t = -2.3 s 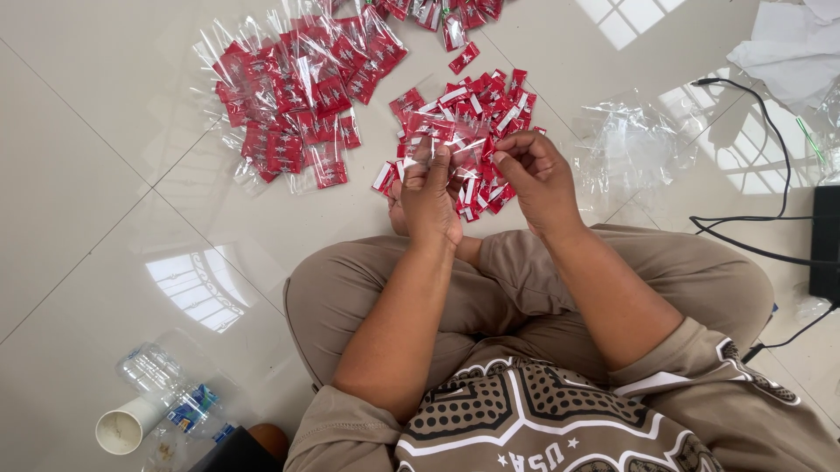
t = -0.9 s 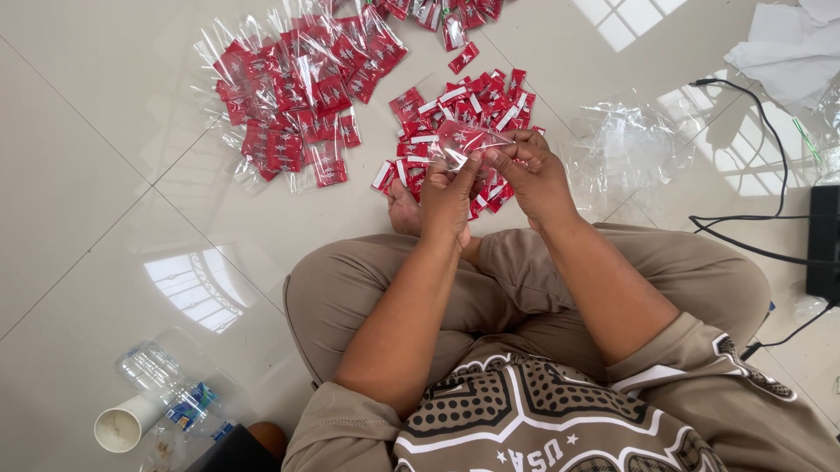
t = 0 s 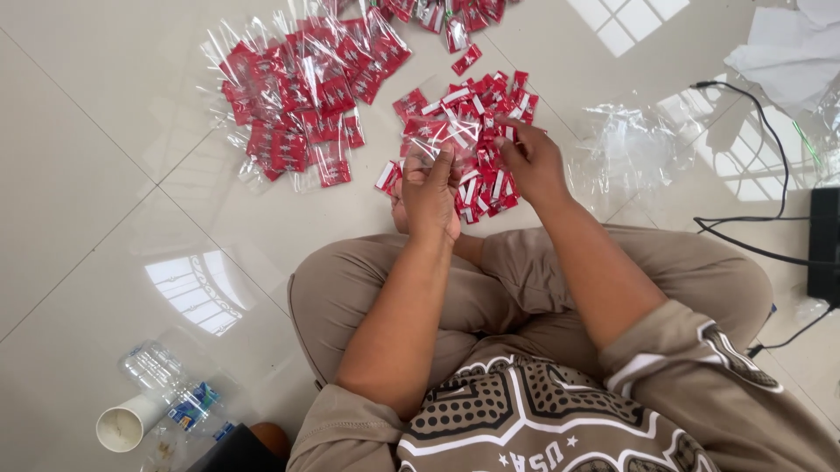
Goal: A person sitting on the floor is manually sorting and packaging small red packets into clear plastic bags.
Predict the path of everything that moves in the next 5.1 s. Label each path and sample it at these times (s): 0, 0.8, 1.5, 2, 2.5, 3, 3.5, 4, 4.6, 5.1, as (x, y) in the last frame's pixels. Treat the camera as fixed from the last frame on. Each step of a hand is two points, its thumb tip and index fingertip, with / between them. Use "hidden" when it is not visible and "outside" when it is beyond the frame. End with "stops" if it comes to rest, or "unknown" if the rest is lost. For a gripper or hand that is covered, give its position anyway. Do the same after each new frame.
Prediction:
clear bag of red packets: (444, 135) (459, 146) (475, 148) (466, 155) (478, 159) (478, 162) (472, 158) (455, 132) (470, 141) (465, 138)
left hand: (447, 151)/(430, 144) (464, 155)/(448, 145) (474, 159)/(455, 148) (465, 163)/(451, 154) (480, 171)/(465, 166) (487, 175)/(472, 160) (470, 160)/(458, 153) (462, 146)/(443, 136) (474, 157)/(456, 144) (470, 151)/(448, 142)
right hand: (500, 141)/(506, 121) (539, 158)/(531, 149) (528, 164)/(516, 152) (526, 162)/(530, 144) (497, 180)/(493, 170) (496, 176)/(500, 159) (508, 172)/(510, 167) (527, 149)/(534, 140) (512, 157)/(519, 148) (524, 149)/(528, 144)

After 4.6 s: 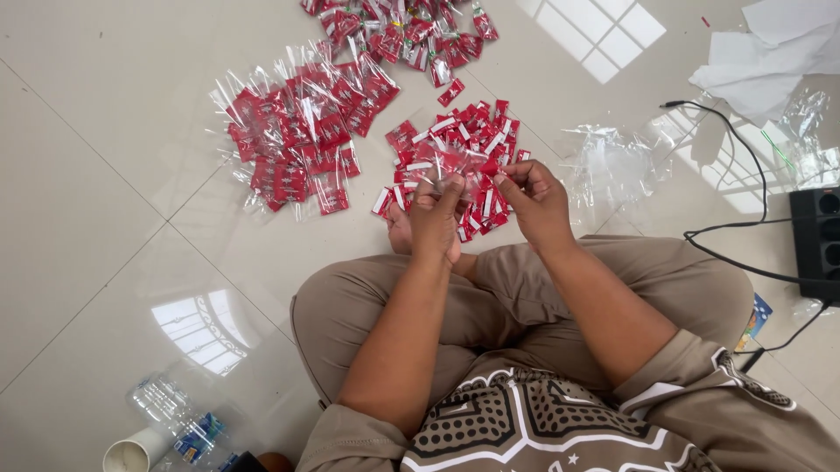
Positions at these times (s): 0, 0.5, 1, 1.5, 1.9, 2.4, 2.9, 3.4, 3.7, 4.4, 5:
clear bag of red packets: (454, 165) (450, 163) (461, 160) (465, 165) (467, 161) (465, 157) (464, 159) (474, 160) (481, 159) (475, 160) (474, 163)
left hand: (459, 180)/(442, 169) (455, 175)/(435, 167) (459, 170)/(441, 164) (470, 176)/(450, 165) (463, 176)/(445, 168) (470, 175)/(456, 169) (466, 175)/(457, 166) (457, 174)/(464, 181) (464, 176)/(469, 179) (457, 171)/(466, 175) (449, 166)/(449, 164)
right hand: (494, 179)/(501, 171) (505, 171)/(509, 166) (499, 170)/(503, 165) (489, 183)/(493, 177) (508, 174)/(512, 170) (493, 180)/(493, 173) (484, 181)/(483, 173) (484, 188)/(470, 176) (485, 186)/(479, 169) (498, 183)/(468, 159) (502, 186)/(467, 167)

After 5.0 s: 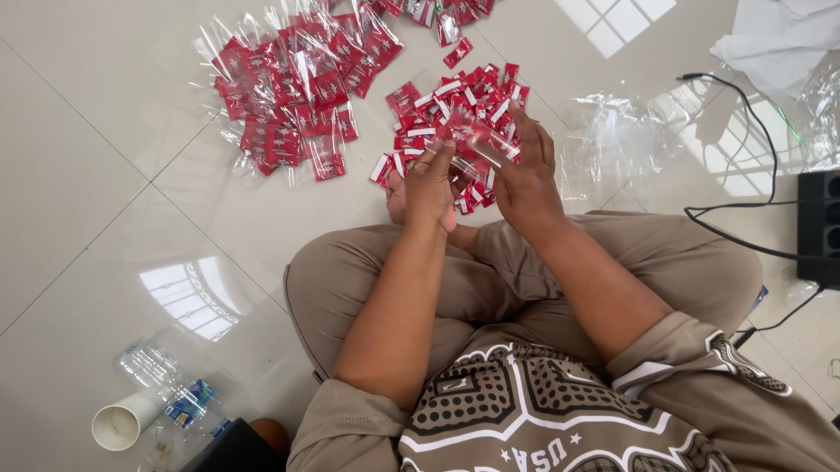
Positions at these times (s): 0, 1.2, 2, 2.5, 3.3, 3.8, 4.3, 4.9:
clear bag of red packets: (475, 140) (447, 132) (460, 132) (465, 129) (471, 130) (488, 131) (477, 140) (478, 146)
left hand: (449, 143)/(449, 141) (423, 142)/(419, 139) (435, 143)/(435, 138) (434, 140)/(439, 139) (444, 137)/(448, 145) (465, 143)/(469, 150) (447, 147)/(449, 133) (454, 150)/(451, 139)
right hand: (504, 166)/(468, 144) (524, 130)/(528, 125) (493, 165)/(480, 162) (500, 157)/(465, 153) (494, 170)/(461, 154) (474, 165)/(471, 135) (478, 166)/(473, 138) (485, 168)/(475, 136)

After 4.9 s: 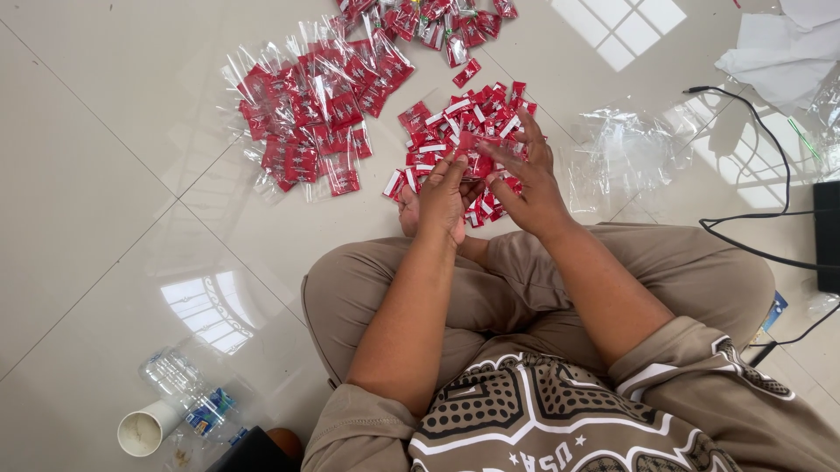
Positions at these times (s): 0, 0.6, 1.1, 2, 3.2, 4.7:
clear bag of red packets: (483, 155) (478, 151) (480, 145) (488, 156) (491, 137) (492, 165)
left hand: (460, 160)/(457, 149) (459, 159)/(456, 145) (460, 160)/(452, 144) (475, 160)/(469, 152) (483, 165)/(477, 160) (478, 157)/(482, 156)
right hand: (490, 175)/(479, 144) (492, 164)/(489, 144) (488, 165)/(483, 155) (501, 156)/(507, 146) (504, 156)/(508, 147) (498, 155)/(497, 148)

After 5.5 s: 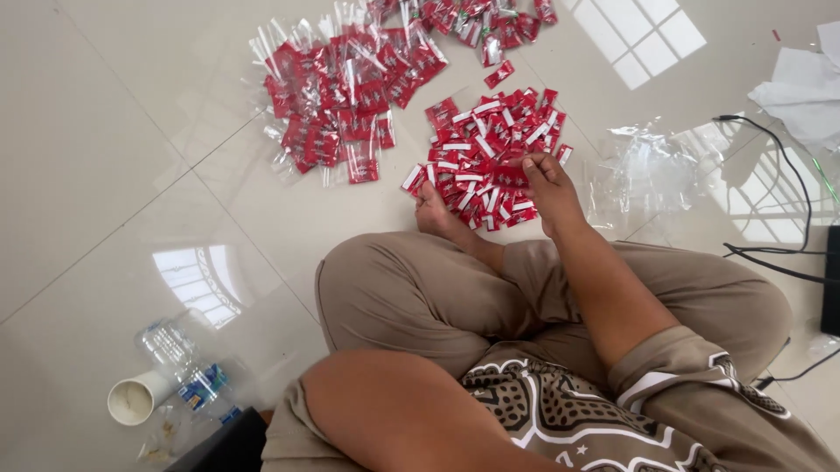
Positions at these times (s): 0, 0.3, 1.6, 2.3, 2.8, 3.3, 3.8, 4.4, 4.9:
clear bag of red packets: (512, 173) (509, 170) (509, 169) (461, 177) (419, 129) (419, 129) (419, 129) (414, 122) (407, 116)
clear bag of red packets: (442, 113) (442, 113) (445, 108) (370, 129) (388, 135) (464, 157) (405, 126) (377, 84) (377, 84)
left hand: (625, 412)/(677, 385) (594, 302)/(629, 270) (438, 124)/(440, 103) (379, 133)/(374, 122) (391, 131)/(383, 126) (475, 174)/(467, 170) (408, 139)/(398, 137) (415, 159)/(411, 136) (386, 105)/(389, 101)
right hand: (528, 162)/(517, 163) (525, 162)/(514, 162) (523, 164)/(512, 156) (472, 163)/(465, 158) (435, 106)/(435, 82) (481, 145)/(474, 160) (523, 142)/(521, 141) (626, 174)/(637, 151) (622, 180)/(625, 173)

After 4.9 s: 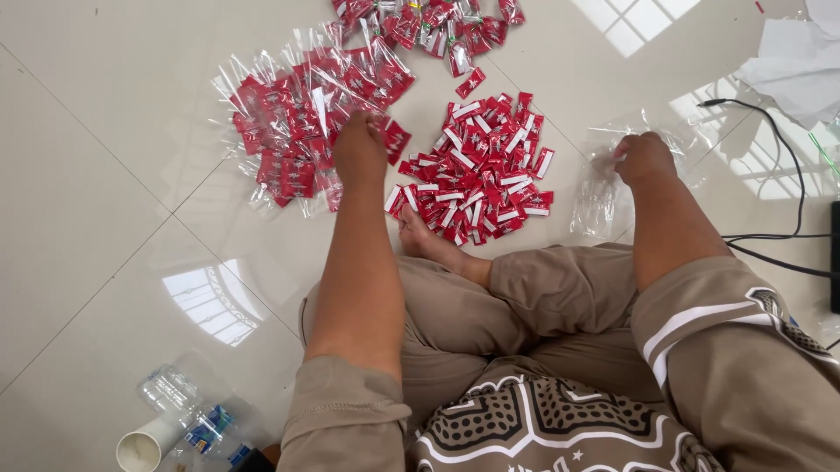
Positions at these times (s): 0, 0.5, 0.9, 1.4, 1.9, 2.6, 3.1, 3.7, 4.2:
empty clear plastic bag: (614, 147) (630, 131) (513, 171) (490, 176) (469, 186) (466, 199) (481, 193) (484, 180) (470, 179)
left hand: (368, 128)/(371, 123) (395, 121)/(389, 96) (521, 189)/(504, 154) (492, 178)/(486, 172) (455, 174)/(455, 167) (458, 185)/(462, 189) (471, 178)/(472, 183) (482, 184)/(473, 172) (456, 172)/(447, 166)
right hand: (618, 166)/(620, 159) (651, 139)/(652, 113) (544, 157)/(547, 137) (510, 164)/(509, 158) (603, 198)/(601, 188) (473, 194)/(473, 203) (491, 179)/(487, 194) (495, 168)/(494, 172) (481, 180)/(486, 174)

